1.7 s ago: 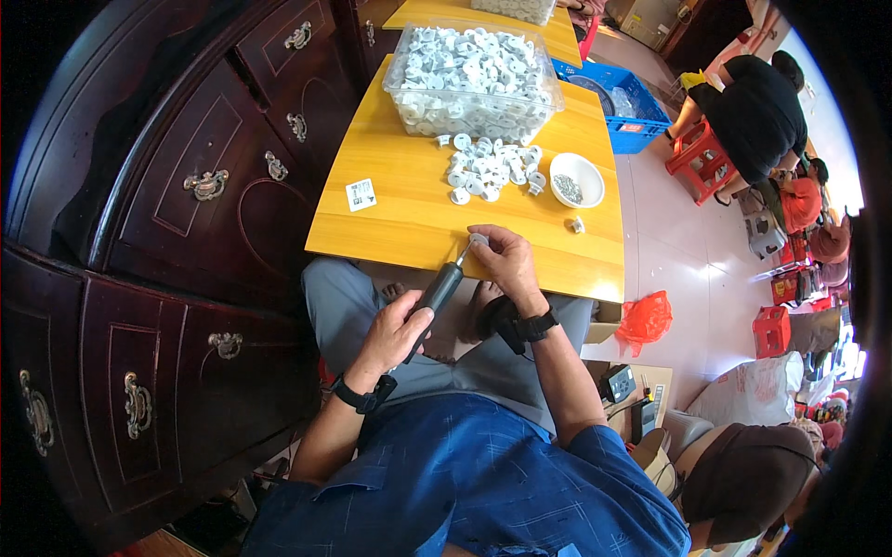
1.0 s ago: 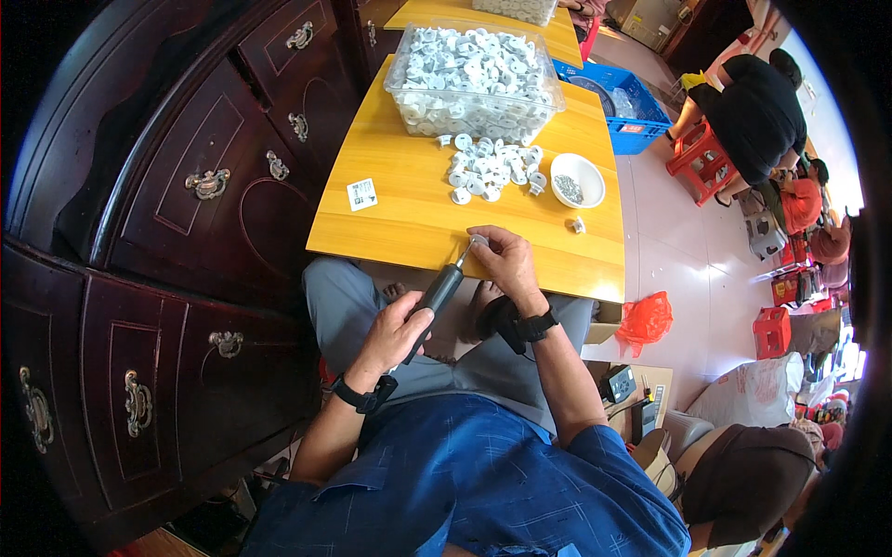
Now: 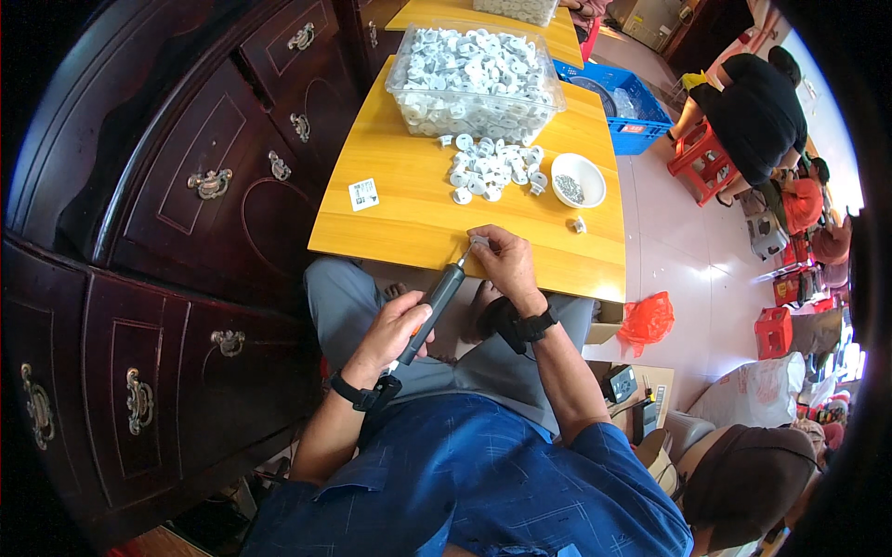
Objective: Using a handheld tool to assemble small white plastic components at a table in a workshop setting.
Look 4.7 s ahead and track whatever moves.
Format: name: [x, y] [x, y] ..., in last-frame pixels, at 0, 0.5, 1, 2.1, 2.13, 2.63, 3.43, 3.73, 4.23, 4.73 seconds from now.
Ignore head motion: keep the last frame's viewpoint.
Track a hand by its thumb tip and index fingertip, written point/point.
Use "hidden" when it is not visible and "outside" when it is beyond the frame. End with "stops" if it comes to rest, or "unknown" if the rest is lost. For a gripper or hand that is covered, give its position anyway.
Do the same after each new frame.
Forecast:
black electric screwdriver: [438, 299] [439, 291] [436, 293] [400, 333] [398, 336] [402, 292] hidden hidden hidden [390, 289]
small round white plastic part: [478, 244] [479, 240] [475, 242] [531, 231] [540, 229] [570, 234] stops
left hand: [427, 306]/[437, 310] [428, 301]/[437, 305] [429, 303]/[434, 301] [395, 346]/[394, 340] [393, 349]/[388, 344] [398, 307]/[390, 290] [402, 328]/[403, 309] [400, 326]/[401, 309] [398, 306]/[396, 290] [386, 296]/[384, 284]
right hand: [476, 247]/[475, 234] [476, 243]/[475, 231] [472, 246]/[473, 233] [526, 230]/[523, 225] [534, 229]/[532, 222] [567, 242]/[570, 225] [573, 238]/[583, 226] stops

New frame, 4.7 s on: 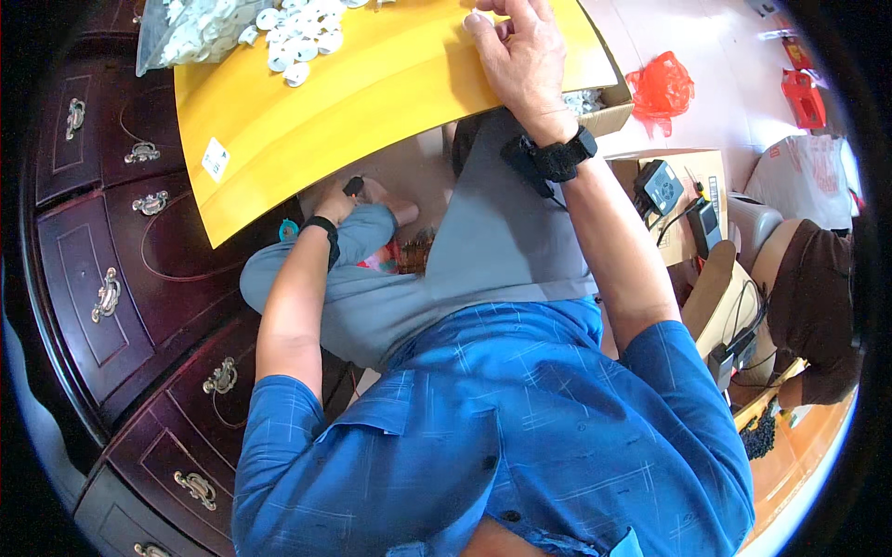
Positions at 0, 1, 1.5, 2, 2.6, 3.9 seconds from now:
black electric screwdriver: [354, 185] hidden hidden [364, 180] [361, 206] [371, 257]
left hand: [354, 196]/[346, 184] [380, 216]/[376, 200] [365, 196]/[361, 183] [364, 189]/[357, 183] [352, 227]/[349, 206] [356, 299]/[359, 252]
right hand: [486, 13]/[489, 2] [489, 16]/[495, 9] [488, 16]/[494, 8] [484, 23]/[489, 9] [506, 77]/[505, 77] [454, 139]/[449, 149]

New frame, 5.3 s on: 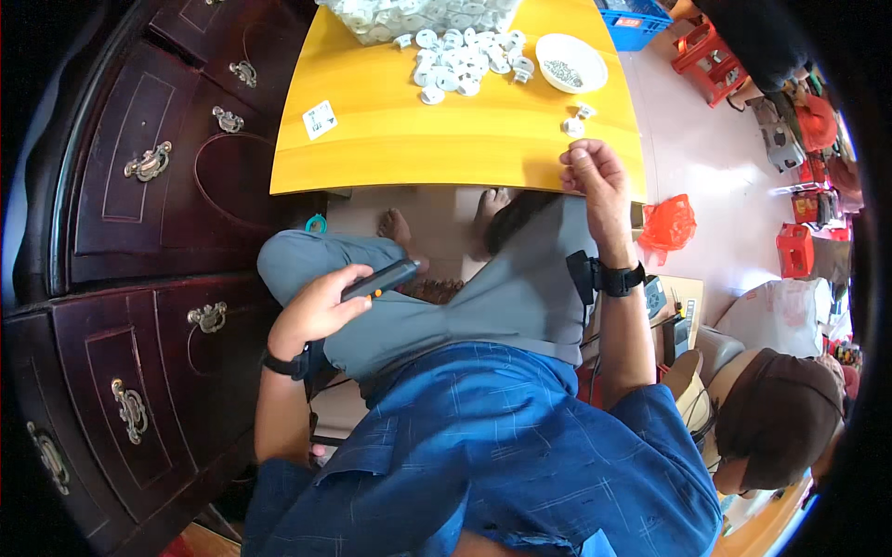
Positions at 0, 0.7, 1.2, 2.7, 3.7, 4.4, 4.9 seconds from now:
black electric screwdriver: [381, 281] [410, 246] [429, 256] [447, 265] [448, 277] [450, 277] [447, 255]
left hand: [372, 304]/[376, 276] [402, 260]/[399, 245] [423, 265]/[425, 249] [442, 271]/[442, 254] [443, 280]/[442, 265] [447, 284]/[444, 269] [441, 263]/[436, 252]

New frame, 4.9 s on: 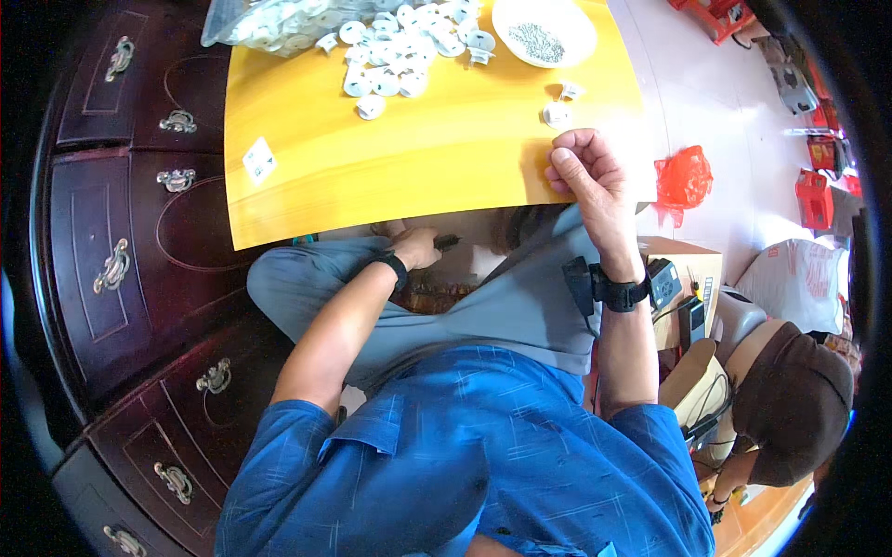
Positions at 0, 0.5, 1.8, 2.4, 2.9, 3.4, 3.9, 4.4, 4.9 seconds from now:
black electric screwdriver: [443, 242] [417, 248] [409, 311] [402, 327] [398, 320] [419, 320] [446, 312] [447, 306] [456, 292]
left hand: [437, 253]/[432, 240] [412, 268]/[411, 242] [398, 343]/[395, 301] [394, 356]/[390, 319] [392, 351]/[384, 312] [415, 350]/[407, 311] [450, 348]/[432, 308] [451, 344]/[440, 302] [461, 330]/[441, 289]
right hand: [560, 152]/[557, 145] [549, 225]/[545, 221] [486, 236]/[474, 243] [473, 245]/[467, 242] [472, 242]/[466, 241] [493, 234]/[486, 235] [491, 220]/[487, 216] [500, 204]/[493, 198] [503, 192]/[496, 187]

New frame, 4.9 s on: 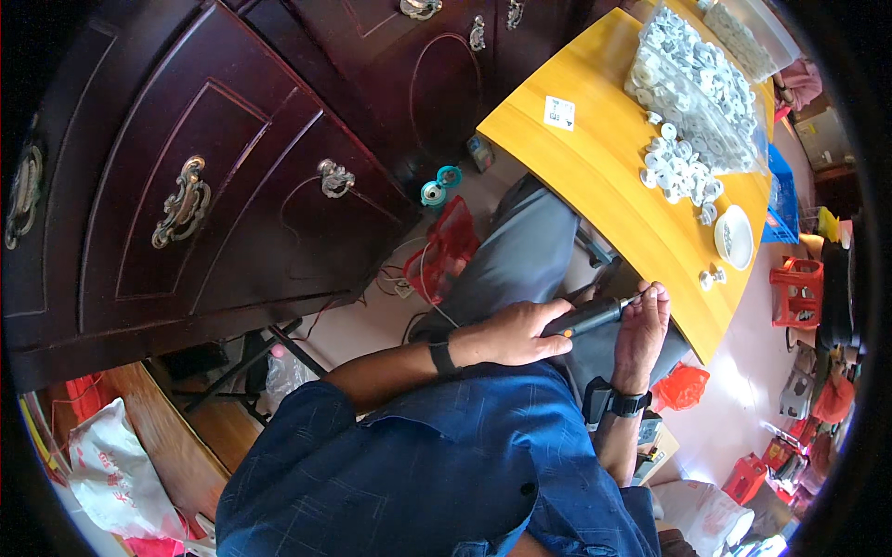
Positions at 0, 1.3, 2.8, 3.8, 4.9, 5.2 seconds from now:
black electric screwdriver: [583, 319] [560, 275] [615, 244] [610, 244] stops
small round white plastic part: [672, 195] [672, 195] [665, 227] [661, 226] stops
left hand: [566, 345]/[566, 309] [549, 307]/[548, 273] [611, 263]/[600, 239] [606, 263]/[593, 235] [598, 255]/[592, 253] [596, 255]/[591, 259]
right hand: [656, 291]/[654, 284] [660, 211]/[672, 201] [660, 224]/[661, 213] [655, 226]/[657, 213] [650, 229]/[655, 214] [647, 229]/[653, 214]

